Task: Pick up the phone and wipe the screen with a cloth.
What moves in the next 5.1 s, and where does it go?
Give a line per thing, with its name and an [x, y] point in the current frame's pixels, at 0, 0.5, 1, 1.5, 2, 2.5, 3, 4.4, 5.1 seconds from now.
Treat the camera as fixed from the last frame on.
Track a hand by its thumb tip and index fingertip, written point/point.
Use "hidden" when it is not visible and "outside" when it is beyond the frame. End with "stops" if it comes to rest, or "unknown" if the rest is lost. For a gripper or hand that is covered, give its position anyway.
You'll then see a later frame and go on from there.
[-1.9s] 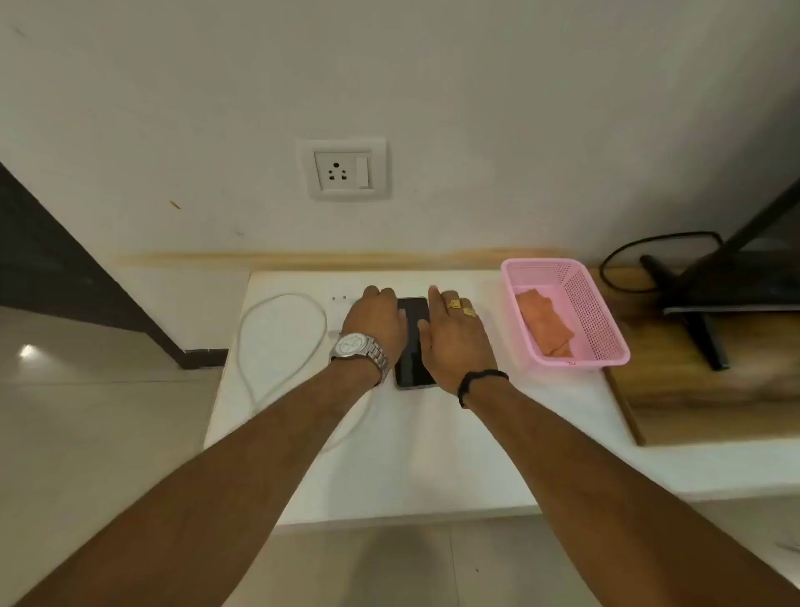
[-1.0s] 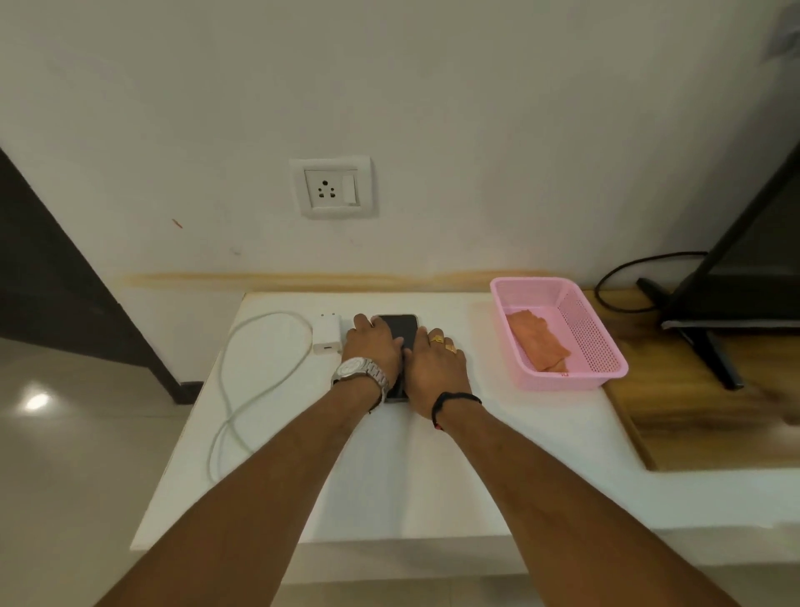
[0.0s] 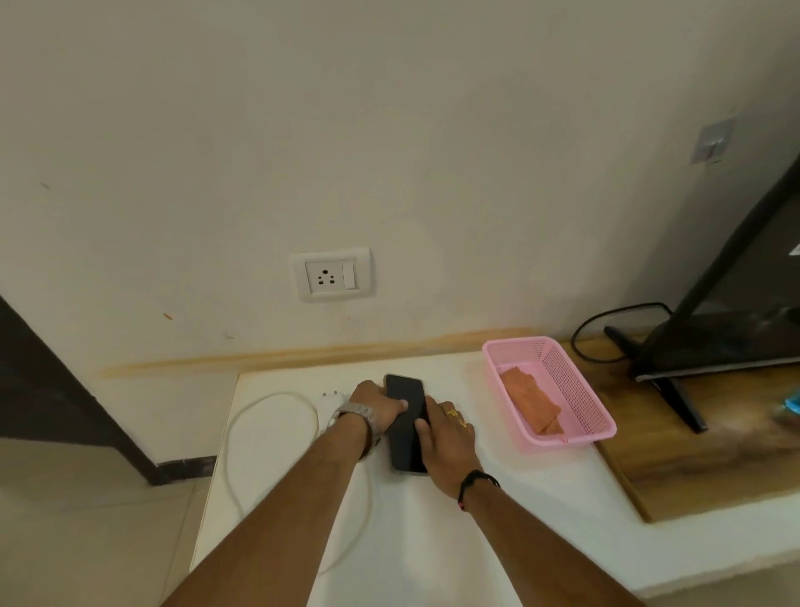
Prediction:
black smartphone: [406, 424] [413, 405] [426, 375] [432, 356] [415, 336] [409, 371] [416, 402] [438, 433] [457, 441]
orange cloth: [530, 400] [530, 400] [517, 385] [494, 329] [408, 304] [394, 366] [401, 390] [425, 451] [425, 433]
left hand: [405, 405]/[397, 407] [366, 362]/[419, 376] [408, 327]/[449, 345] [405, 311]/[452, 327] [395, 299]/[425, 313] [391, 346]/[401, 355] [398, 371]/[420, 367] [410, 392]/[462, 387] [432, 401]/[471, 396]
right hand: [421, 417]/[417, 404] [427, 392]/[425, 372] [518, 384]/[524, 398] [496, 314]/[493, 309] [425, 324]/[398, 299] [404, 372]/[385, 357] [407, 423]/[388, 407] [474, 509]/[430, 490] [450, 482]/[422, 455]

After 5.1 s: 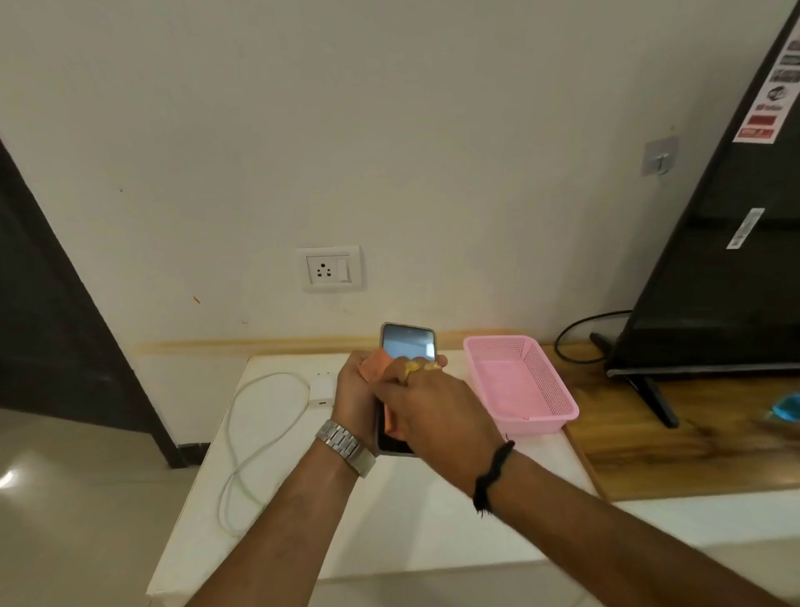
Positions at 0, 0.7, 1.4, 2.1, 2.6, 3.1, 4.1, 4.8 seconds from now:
black smartphone: [406, 387] [404, 379] [390, 379] [399, 398] [395, 389] [382, 383] [390, 384] [372, 386]
orange cloth: [381, 379] [385, 398] [370, 420] [385, 387] [390, 354] [368, 364] [383, 339] [372, 345]
left hand: [391, 357]/[427, 358] [384, 350]/[428, 354] [369, 352]/[413, 350] [387, 368]/[416, 371] [379, 360]/[417, 356] [363, 355]/[400, 352] [376, 355]/[401, 353] [359, 355]/[386, 352]
right hand: [394, 414]/[374, 392] [387, 412]/[369, 402] [404, 462]/[375, 451] [393, 421]/[376, 389] [378, 400]/[384, 340] [357, 421]/[367, 358] [380, 389]/[384, 329] [370, 399]/[372, 337]

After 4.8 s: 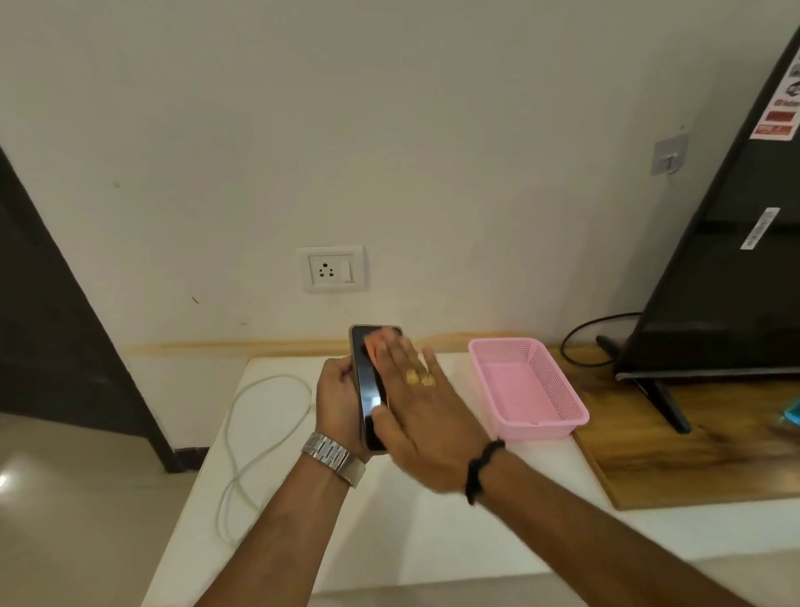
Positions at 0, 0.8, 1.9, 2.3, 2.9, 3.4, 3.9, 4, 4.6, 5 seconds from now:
black smartphone: [376, 389] [385, 399] [388, 403] [392, 411] [377, 397] [372, 399] [389, 399] [387, 406] [402, 412] [405, 416]
orange cloth: [378, 347] [380, 353] [385, 355] [386, 397] [388, 393] [376, 357] [390, 379] [375, 360] [379, 388] [376, 366]
left hand: [363, 358]/[391, 354] [376, 369]/[396, 369] [369, 377]/[389, 378] [368, 380]/[396, 376] [354, 355]/[403, 368] [352, 349]/[395, 352] [366, 352]/[408, 356] [367, 355]/[408, 351] [380, 364]/[422, 372] [377, 367]/[413, 375]
right hand: [376, 403]/[377, 338] [397, 409]/[384, 342] [397, 404]/[381, 343] [402, 419]/[369, 380] [356, 440]/[355, 378] [375, 410]/[370, 351] [377, 415]/[366, 356] [390, 402]/[380, 345] [386, 405]/[369, 394] [382, 364]/[374, 381]

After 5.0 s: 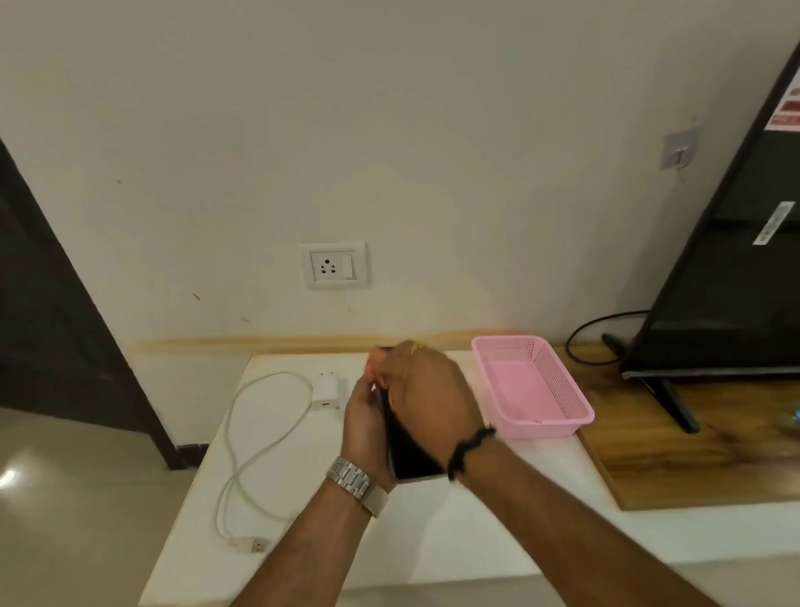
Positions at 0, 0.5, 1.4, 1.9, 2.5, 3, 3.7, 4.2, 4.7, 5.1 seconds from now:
black smartphone: [408, 414] [412, 415] [401, 400] [401, 392] [402, 395] [415, 414] [396, 418] [409, 408] [393, 406] [415, 430]
orange cloth: [378, 363] [404, 356] [388, 394] [420, 388] [370, 436] [392, 403] [406, 436] [383, 459] [398, 460] [384, 378]
left hand: [379, 364]/[415, 372] [382, 365]/[419, 372] [379, 352]/[419, 361] [372, 346]/[419, 356] [388, 357]/[427, 365] [397, 365]/[437, 380] [384, 371]/[425, 382] [391, 368]/[436, 379] [376, 363]/[423, 373] [399, 391]/[413, 402]
right hand: [383, 361]/[375, 379] [411, 347]/[406, 363] [391, 387]/[388, 407] [431, 386]/[419, 392] [391, 471]/[371, 476] [405, 424]/[391, 422] [432, 480]/[412, 468] [397, 515]/[369, 491] [424, 508]/[398, 497] [397, 379]/[379, 376]

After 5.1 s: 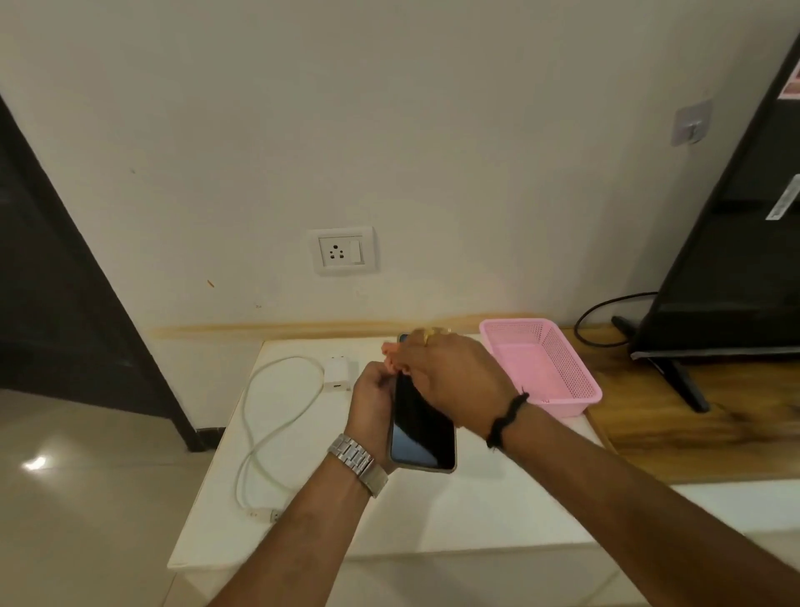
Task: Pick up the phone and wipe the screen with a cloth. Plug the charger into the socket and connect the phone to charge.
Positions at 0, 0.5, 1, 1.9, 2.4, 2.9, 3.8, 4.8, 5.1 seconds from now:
black smartphone: [422, 405] [412, 408] [404, 400] [426, 407] [397, 394] [399, 389] [410, 391] [406, 401] [406, 401]
orange cloth: [391, 355] [395, 336] [390, 369] [421, 332] [400, 380] [379, 406] [455, 461] [469, 434] [465, 417]
left hand: [407, 369]/[420, 379] [349, 346]/[417, 367] [360, 338]/[419, 359] [397, 351]/[440, 363] [378, 342]/[419, 354] [376, 346]/[418, 360] [383, 348]/[399, 384] [468, 406]/[475, 398] [459, 386]/[452, 386]
right hand: [404, 356]/[387, 354] [403, 340]/[385, 331] [405, 395]/[389, 382] [426, 343]/[409, 331] [399, 405]/[389, 391] [390, 435]/[377, 428] [454, 429]/[436, 422] [469, 405]/[454, 394] [471, 406]/[460, 412]

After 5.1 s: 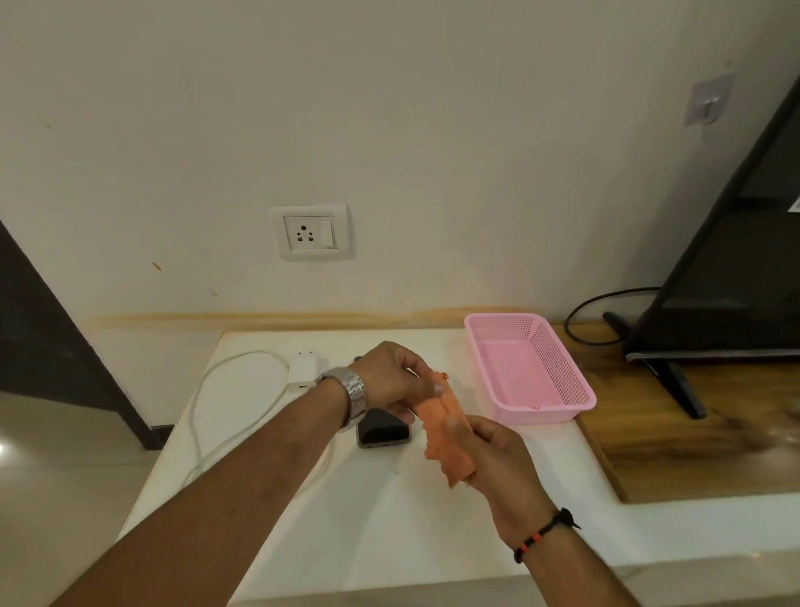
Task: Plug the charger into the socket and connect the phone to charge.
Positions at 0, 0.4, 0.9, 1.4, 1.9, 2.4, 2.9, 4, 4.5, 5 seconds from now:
orange cloth: [446, 429] [442, 397] [447, 391] [449, 389] [435, 388] stops
white charger adapter: [301, 370] [301, 370] [301, 370] [301, 370] [301, 370] [300, 368] [294, 280] [290, 279] [261, 283] [281, 269]
white USB cable: [201, 459] [201, 459] [201, 459] [201, 459] [201, 459] [201, 459] [201, 459] [201, 459] [175, 475] [167, 455]
left hand: [441, 392]/[433, 391] [434, 358]/[436, 360] [431, 380]/[443, 387] [439, 379]/[449, 370] [278, 350]/[285, 355] [283, 375]/[289, 389] [282, 286]/[277, 287] [291, 260]/[290, 275] [258, 267]/[255, 281] [276, 252]/[277, 267]
right hand: [454, 417]/[441, 423] [454, 411]/[462, 407] [435, 417]/[436, 380] [426, 437]/[437, 388] [356, 380]/[344, 366] [310, 377]/[312, 381] [302, 287]/[309, 276] [299, 279]/[301, 278] [159, 590]/[188, 560] [281, 295]/[273, 299]

